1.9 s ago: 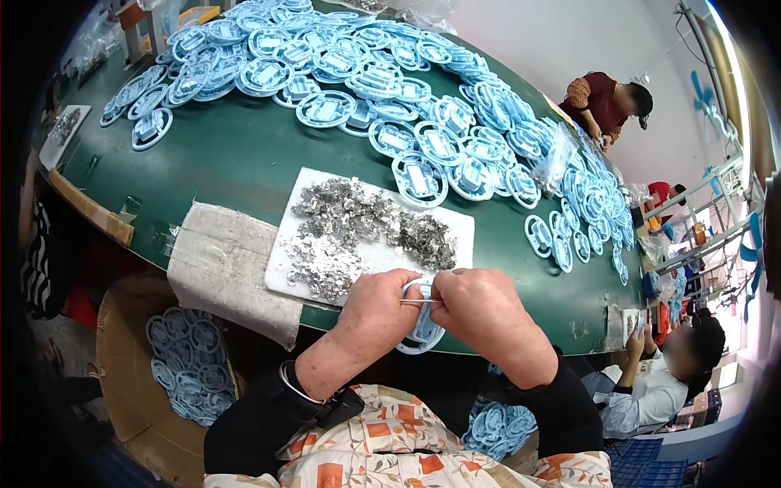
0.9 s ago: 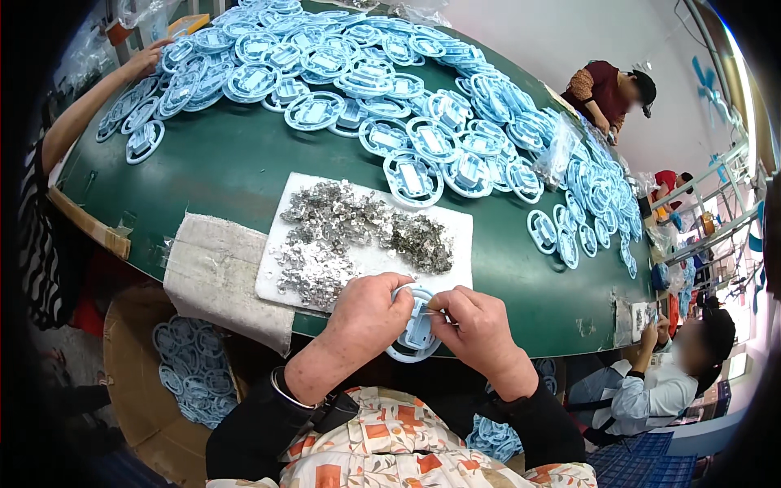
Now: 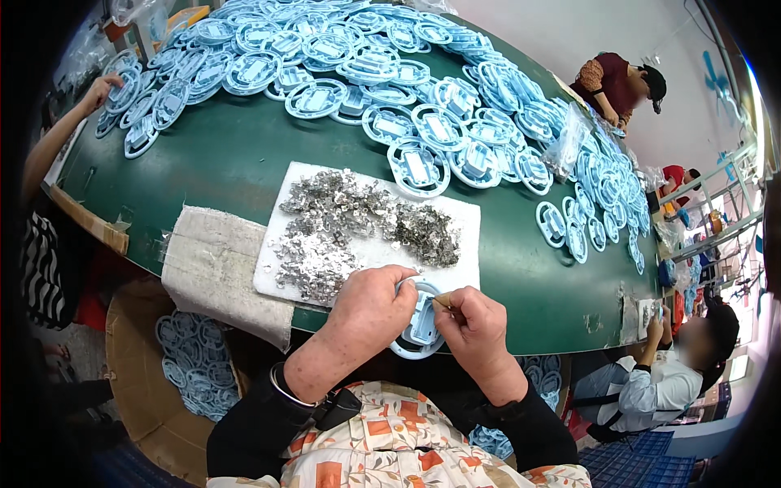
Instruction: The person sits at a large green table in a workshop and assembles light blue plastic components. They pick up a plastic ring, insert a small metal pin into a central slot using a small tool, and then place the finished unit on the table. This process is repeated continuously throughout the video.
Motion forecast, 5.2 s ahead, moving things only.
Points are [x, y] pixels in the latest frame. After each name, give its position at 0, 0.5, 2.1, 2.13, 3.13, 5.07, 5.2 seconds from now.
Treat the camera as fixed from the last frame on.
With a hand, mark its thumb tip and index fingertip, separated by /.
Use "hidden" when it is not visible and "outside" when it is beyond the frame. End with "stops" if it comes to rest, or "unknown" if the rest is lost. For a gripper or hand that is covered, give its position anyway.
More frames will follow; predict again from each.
light blue plastic ring: [417, 321] [415, 319] [428, 332] [428, 332] [410, 341] hidden hidden
light blue plastic ring: [419, 167] [419, 167] [419, 167] [419, 167] [419, 167] [407, 145] [405, 129]
small thin metal tool: [444, 306] [437, 335] [469, 294] [469, 295] [457, 301] [500, 294] [506, 292]
left hand: [410, 282]/[407, 273] [408, 282]/[407, 272] [410, 288]/[422, 282] [411, 293]/[424, 284] [417, 331]/[445, 318] [384, 128]/[376, 115] [383, 111]/[371, 95]
right hand: [439, 311]/[446, 304] [445, 328]/[437, 310] [466, 309]/[459, 294] [467, 311]/[456, 297] [436, 326]/[444, 327] [500, 301]/[489, 304] [504, 302]/[493, 300]

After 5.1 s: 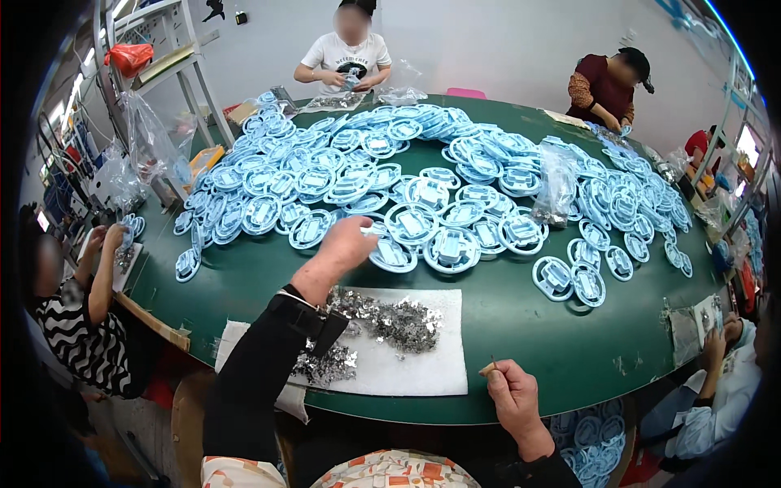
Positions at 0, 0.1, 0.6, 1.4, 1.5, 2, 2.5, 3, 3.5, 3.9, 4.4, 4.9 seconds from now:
light blue plastic ring: [388, 250] [375, 241] [440, 385] [421, 389] [421, 385] [406, 423] [382, 435] [359, 415] [370, 406] [382, 413] [396, 366] [413, 404]
small thin metal tool: [494, 364] [499, 361] [492, 363] [479, 366] [480, 369] [454, 376] [361, 329] [371, 351] [422, 353] [434, 366] [462, 377] [468, 408]
small metal pin: hidden hidden hidden hidden hidden hidden hidden [366, 356] [387, 367] [405, 380] [435, 394] [440, 417]
left hand: [372, 238]/[368, 227] [362, 227]/[354, 214] [410, 365]/[419, 351] [387, 380]/[403, 369] [385, 377]/[401, 367] [401, 405]/[414, 402] [378, 412]/[390, 411] [358, 371]/[372, 374] [376, 370]/[382, 373] [392, 382]/[395, 381] [370, 359]/[374, 346] [415, 409]/[419, 381]
right hand: [493, 371]/[485, 374] [497, 371]/[488, 371] [465, 371]/[439, 386] [463, 379]/[454, 363] [464, 381]/[454, 373] [433, 391]/[429, 384] [374, 336]/[372, 327] [377, 364]/[375, 352] [409, 367]/[412, 362] [413, 379]/[416, 380] [444, 395]/[440, 393] [448, 417]/[450, 412]

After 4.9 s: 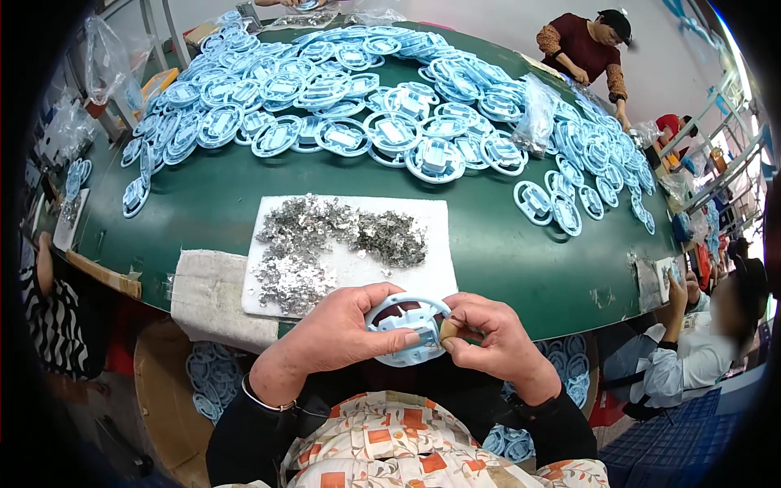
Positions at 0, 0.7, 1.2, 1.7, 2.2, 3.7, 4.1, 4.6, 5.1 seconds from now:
light blue plastic ring: [409, 329] [406, 318] [409, 318] [408, 319] [409, 320] [408, 319] [407, 319] [436, 346] [385, 321]
small thin metal tool: [470, 329] [438, 298] hidden hidden hidden hidden hidden [451, 297] [424, 320]
small metal pin: [439, 343] [428, 298] hidden hidden hidden hidden hidden hidden hidden
left hand: [412, 335]/[410, 303] [407, 315]/[398, 287] [408, 302]/[400, 288] [405, 302]/[400, 288] [405, 301]/[400, 289] [405, 301]/[399, 284] [404, 300]/[401, 285] [418, 324]/[432, 291] [387, 307]/[417, 287]
right hand: [449, 342]/[450, 336] [432, 305]/[437, 297] [439, 312]/[431, 292] [451, 317]/[433, 288] [452, 318]/[430, 294] [460, 313]/[431, 294] [446, 309]/[441, 288] [455, 308]/[444, 308] [427, 331]/[413, 303]

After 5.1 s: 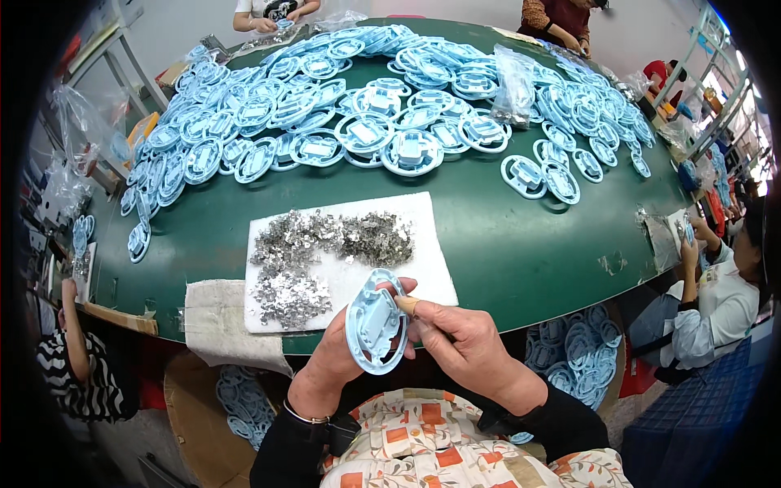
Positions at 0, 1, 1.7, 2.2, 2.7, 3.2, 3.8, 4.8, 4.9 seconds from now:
light blue plastic ring: [377, 322] [396, 347] [374, 355] [375, 354] [375, 354] [381, 345] [383, 316] stops
small thin metal tool: [416, 317] [428, 312] [359, 259] [350, 258] [405, 252] [422, 282] [439, 285] hidden hidden
small metal pin: hidden hidden hidden hidden [373, 271] [382, 294] [408, 297] [388, 300] hidden
left hand: [374, 309]/[407, 284] [392, 336]/[398, 317] [372, 336]/[380, 325] unknown
right hand: [421, 327]/[402, 301] [424, 324]/[418, 310] [375, 264]/[375, 258] [369, 261]/[377, 258] [373, 267]/[375, 266] [388, 294]/[387, 291] [418, 299]/[421, 295] [411, 315]/[396, 293] [418, 316]/[400, 293]

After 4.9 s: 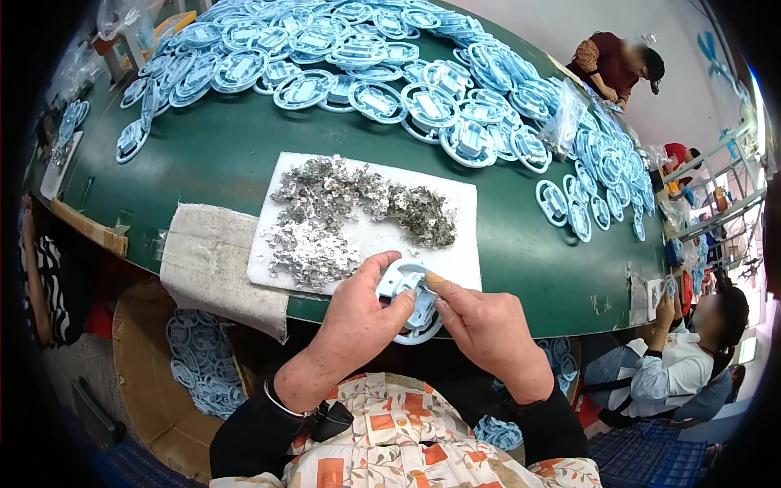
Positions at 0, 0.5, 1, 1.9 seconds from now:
right hand: [445, 306]/[436, 278] [461, 307]/[436, 279] [464, 307]/[440, 279] [461, 299]/[462, 278]

